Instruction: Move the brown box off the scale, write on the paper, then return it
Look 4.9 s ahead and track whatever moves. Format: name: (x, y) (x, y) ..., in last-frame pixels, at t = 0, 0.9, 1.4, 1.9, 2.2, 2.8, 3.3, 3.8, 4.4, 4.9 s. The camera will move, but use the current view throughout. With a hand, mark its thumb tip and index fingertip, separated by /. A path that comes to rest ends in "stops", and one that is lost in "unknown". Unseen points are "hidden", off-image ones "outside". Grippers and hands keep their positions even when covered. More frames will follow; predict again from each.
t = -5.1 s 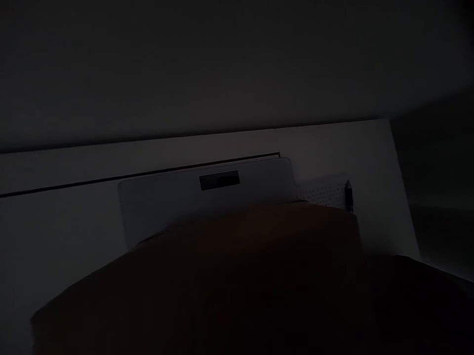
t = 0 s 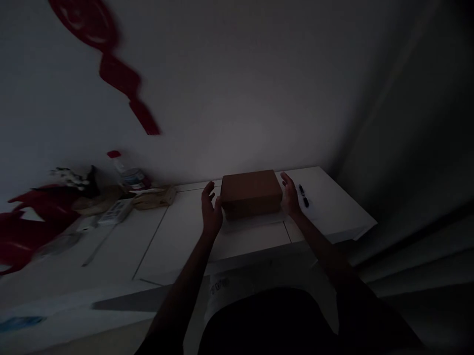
brown cardboard box: (252, 193) (250, 193) (251, 193) (236, 189) (209, 190) (171, 212) (167, 221) stops
left hand: (219, 196)/(212, 183) (226, 205)/(222, 193) (227, 205)/(221, 193) (208, 204)/(201, 191) (179, 210)/(169, 197) (135, 238)/(120, 226) (133, 248)/(118, 237) (134, 251)/(118, 240) (134, 249)/(120, 239) (120, 239)/(105, 223)
right hand: (286, 186)/(282, 174) (279, 196)/(279, 182) (278, 196)/(278, 181) (263, 190)/(264, 173) (239, 187)/(238, 170) (203, 202)/(200, 185) (198, 211)/(190, 196) (197, 212)/(188, 198) (196, 213)/(187, 199) (207, 203)/(204, 189)

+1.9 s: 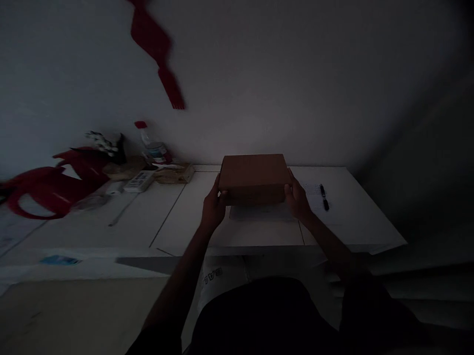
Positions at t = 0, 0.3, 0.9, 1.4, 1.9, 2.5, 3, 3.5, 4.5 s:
brown cardboard box: (254, 178) (227, 175) (188, 190) (183, 198) stops
left hand: (225, 190)/(219, 175) (197, 191)/(188, 176) (153, 210)/(141, 196) (151, 219)/(138, 206) (151, 222)/(139, 209) (152, 221)/(140, 208) (140, 211)/(128, 192) (238, 198)/(246, 185) (328, 230)/(338, 225)
right hand: (285, 185)/(287, 166) (260, 177)/(261, 159) (220, 186)/(218, 168) (214, 194)/(207, 178) (212, 195)/(206, 179) (212, 196)/(205, 180) (224, 188)/(222, 173) (259, 193)/(262, 199) (322, 194)/(326, 194)

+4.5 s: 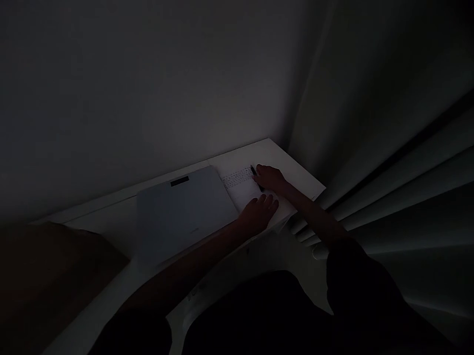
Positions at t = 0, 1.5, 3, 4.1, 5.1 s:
black pen: (257, 178) (272, 165) (271, 165) (271, 164) (253, 177)
right hand: (253, 177)/(258, 174) (257, 165)/(262, 170) (256, 167)/(261, 173) (257, 167)/(261, 172) (257, 172)/(253, 166)

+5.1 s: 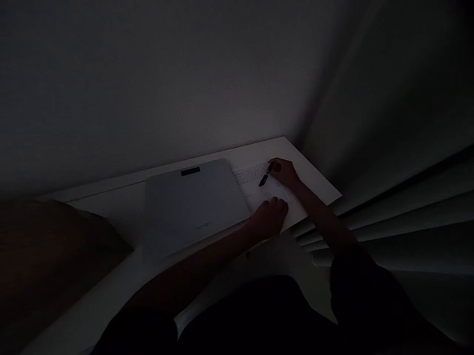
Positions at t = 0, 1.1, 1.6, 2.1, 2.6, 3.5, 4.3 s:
left hand: (280, 217)/(282, 210) (271, 236)/(277, 220) (91, 319)/(70, 303) outside outside outside outside
right hand: (271, 170)/(268, 163) (274, 168)/(268, 164) (232, 178)/(227, 177) (76, 240)/(104, 213) (39, 253)/(65, 233) (38, 248)/(56, 231) (147, 190)/(148, 179)

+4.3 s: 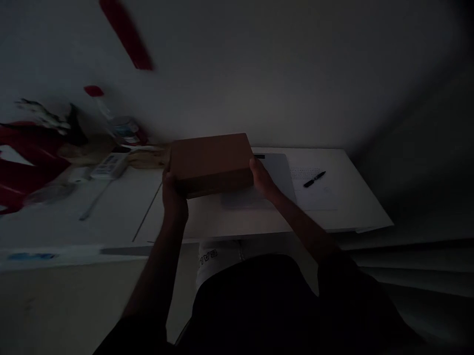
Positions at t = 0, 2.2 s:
brown cardboard box: (211, 165) (261, 168)
left hand: (174, 171)/(180, 162) (231, 170)/(223, 159)
right hand: (251, 158)/(242, 152) (301, 168)/(288, 164)

